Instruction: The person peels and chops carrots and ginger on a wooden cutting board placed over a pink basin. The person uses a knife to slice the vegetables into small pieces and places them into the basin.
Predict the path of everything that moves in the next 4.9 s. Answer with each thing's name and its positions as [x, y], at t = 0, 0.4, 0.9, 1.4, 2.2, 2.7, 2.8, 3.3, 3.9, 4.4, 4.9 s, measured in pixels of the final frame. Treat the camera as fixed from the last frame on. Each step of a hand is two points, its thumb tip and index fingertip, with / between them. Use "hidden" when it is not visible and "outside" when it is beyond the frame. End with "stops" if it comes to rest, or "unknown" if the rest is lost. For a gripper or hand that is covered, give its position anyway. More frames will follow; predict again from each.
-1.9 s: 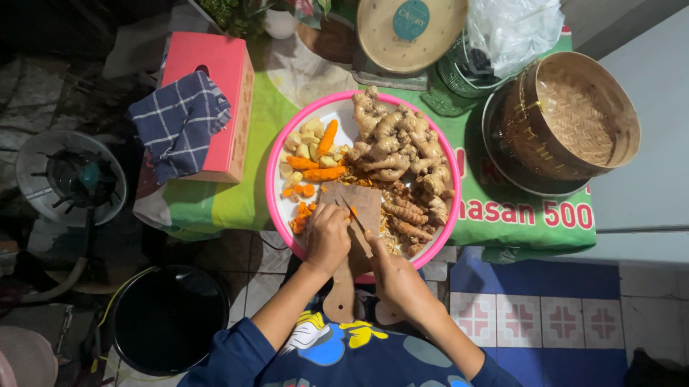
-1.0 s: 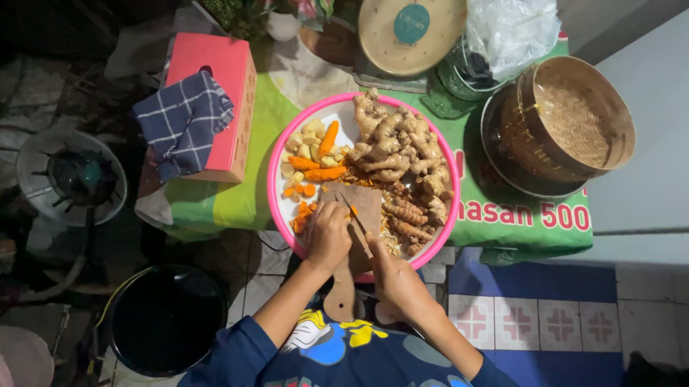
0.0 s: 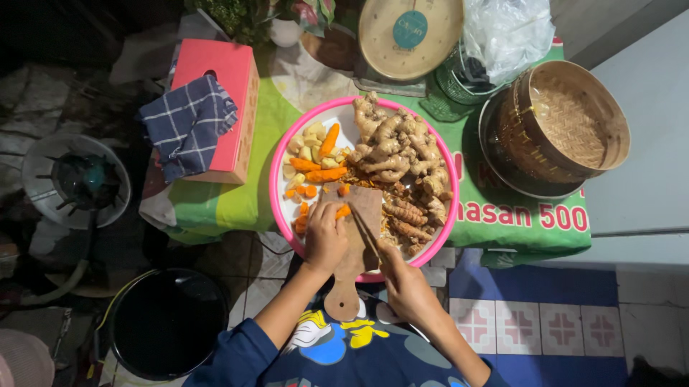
small kitchen knife: [364, 229] [363, 233] [362, 235] [361, 236] [354, 231] [353, 232] [351, 230] [359, 228] [355, 227] [352, 225] [350, 221]
short peeled orange root (carrot or turmeric): [342, 213] [341, 214] [339, 214] [338, 216] [339, 217] [340, 215] [340, 214] [341, 213] [342, 200] stops
left hand: [341, 219]/[342, 206] [341, 218]/[340, 212] [337, 220]/[339, 205] [342, 219]/[340, 211] [339, 219]/[339, 213] [338, 219]/[340, 202] [338, 221]/[341, 205] [336, 221]/[335, 214] [333, 209]/[337, 203] [333, 207]/[337, 203] [336, 205]/[332, 189]
right hand: [385, 271]/[381, 244] [384, 273]/[379, 246] [382, 274]/[377, 249] [381, 273]/[378, 250] [375, 271]/[369, 248] [374, 271]/[367, 241] [369, 268]/[363, 244] [375, 260]/[376, 240] [375, 266]/[371, 239] [366, 251]/[365, 233] [366, 261]/[367, 233]

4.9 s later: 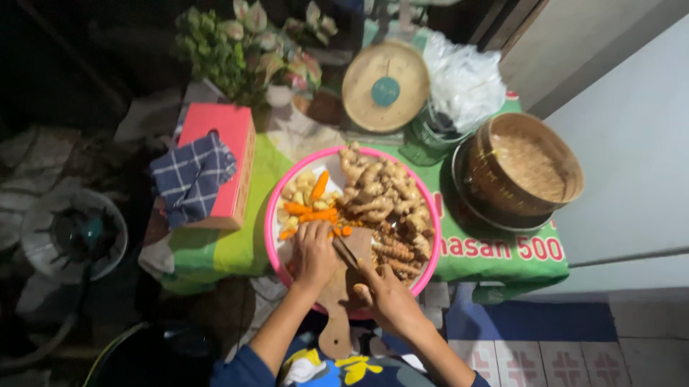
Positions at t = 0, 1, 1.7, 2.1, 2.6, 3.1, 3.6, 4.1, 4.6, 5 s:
small kitchen knife: [346, 253] [410, 295] [410, 295] [372, 219] [376, 228] [361, 244] [357, 248] [356, 249] [353, 240] [357, 245]
short peeled orange root (carrot or turmeric): [335, 230] hidden hidden hidden [342, 205] [345, 227] stops
left hand: [332, 238]/[329, 223] [408, 191]/[387, 117] [345, 199]/[346, 177] [345, 220]/[342, 207] [337, 223]/[338, 196] [345, 232]/[343, 223] [340, 236]/[344, 230] [337, 238]/[341, 232] [343, 236]/[342, 228] [343, 237]/[342, 228]
right hand: [361, 291]/[362, 264] [411, 198]/[460, 127] [393, 232]/[399, 201] [387, 250]/[386, 221] [385, 254]/[385, 234] [380, 271]/[369, 244] [376, 281]/[366, 245] [379, 283]/[365, 245] [363, 290]/[361, 244] [377, 283]/[365, 249]

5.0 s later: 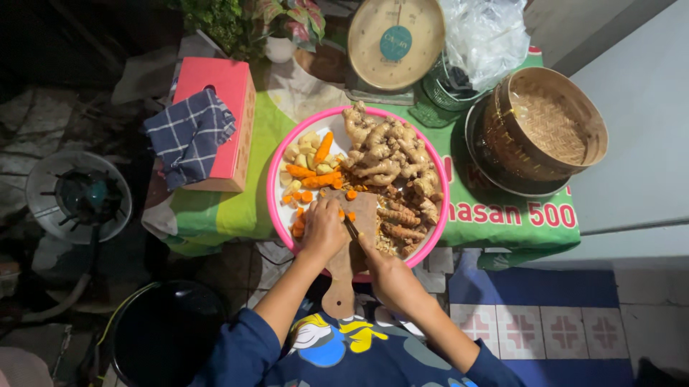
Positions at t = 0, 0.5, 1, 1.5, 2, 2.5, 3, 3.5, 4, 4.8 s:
small kitchen knife: [352, 229] [391, 200] [370, 198] [370, 201] [369, 203] [369, 203] [369, 203] [369, 203] [376, 197] [373, 207]
short peeled orange root (carrot or turmeric): [341, 215] [322, 212] hidden hidden hidden hidden hidden hidden hidden hidden
knobby peeled orange root (carrot or turmeric): [321, 181] [321, 181] [321, 181] [321, 181] [321, 181] [321, 181] [302, 185] [316, 189] [340, 216] [343, 217]
left hand: [339, 220]/[337, 211] [325, 216]/[321, 210] [300, 203]/[298, 190] [293, 216]/[301, 205] [283, 203]/[283, 180] [282, 205]/[285, 182] [282, 208]/[285, 185] [291, 207]/[291, 191] [343, 222]/[340, 206] [348, 221]/[346, 208]
right hand: [374, 267]/[361, 233] [409, 244]/[400, 216] [397, 229]/[388, 207] [340, 200]/[332, 193] [315, 206]/[306, 191] [328, 189]/[324, 178] [312, 196]/[306, 174] [321, 198]/[326, 190] [372, 235]/[375, 215] [383, 246]/[386, 214]

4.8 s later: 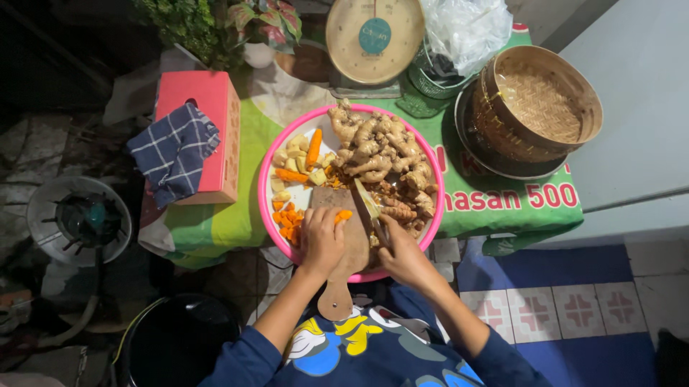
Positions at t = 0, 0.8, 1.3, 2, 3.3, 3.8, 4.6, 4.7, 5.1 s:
small kitchen knife: [368, 206] [354, 224] [354, 228] [366, 229] [376, 218] [353, 230] stops
knobby peeled orange root (carrot or turmeric): [341, 216] [339, 215] [339, 218] [348, 224] [360, 238] stops
left hand: [343, 223]/[340, 211] [342, 219]/[340, 212] [340, 220]/[339, 213] [349, 233]/[349, 211] [353, 238]/[355, 210] [347, 242]/[350, 211] [346, 242]/[349, 212] [348, 243]/[350, 213] [353, 242]/[351, 214]
right hand: [381, 246]/[382, 212] [382, 265]/[366, 230] [381, 263]/[364, 229] [381, 253]/[374, 225] [388, 239]/[385, 219] [375, 258]/[371, 230] [377, 261]/[371, 230] [377, 259]/[371, 230] [376, 255]/[368, 228]

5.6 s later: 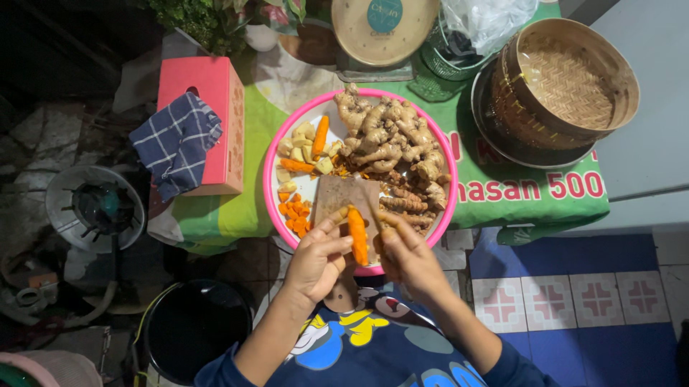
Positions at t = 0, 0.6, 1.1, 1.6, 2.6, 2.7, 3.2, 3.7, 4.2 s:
small kitchen knife: [372, 210] [401, 197] [348, 236] [353, 238] [349, 227] [350, 226] [354, 234] [355, 226] [383, 221]
knobby peeled orange root (carrot or turmeric): [357, 234] [348, 236] [339, 230] [326, 225] [326, 218] [330, 218] [327, 218] [333, 219] [342, 221]
left hand: [346, 238]/[350, 210] [337, 230]/[351, 211] [331, 228]/[343, 210] [319, 219]/[328, 202] [319, 214]/[318, 198] [322, 213]/[324, 198] [320, 214]/[320, 197] [326, 213]/[329, 200] [339, 222]/[338, 202]
right hand: [386, 232]/[373, 216] [412, 222]/[403, 205] [378, 262]/[370, 238] [383, 264]/[375, 243] [376, 260]/[373, 241] [378, 260]/[372, 237] [376, 263]/[373, 244] [383, 257]/[379, 238] [394, 242]/[395, 224]

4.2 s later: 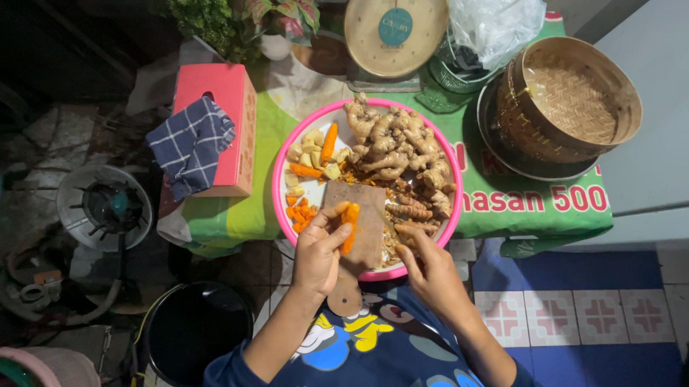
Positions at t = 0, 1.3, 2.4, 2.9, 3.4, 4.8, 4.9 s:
small kitchen knife: [390, 226] hidden [358, 234] [352, 227] [340, 215] [350, 230] [349, 229]
knobby peeled orange root (carrot or turmeric): [349, 226] [319, 215] [340, 218] [340, 219] [336, 218] [332, 223] [332, 223]
left hand: [346, 226]/[345, 207] [323, 222]/[314, 205] [339, 223]/[339, 215] [339, 223]/[339, 216] [339, 222]/[336, 212] [335, 224]/[333, 217] [335, 223]/[333, 218]
right hand: [400, 247]/[401, 229] [380, 235]/[371, 227] [391, 276]/[373, 238] [382, 269]/[364, 231] [362, 276]/[355, 227] [377, 276]/[366, 242] [378, 276]/[363, 240]

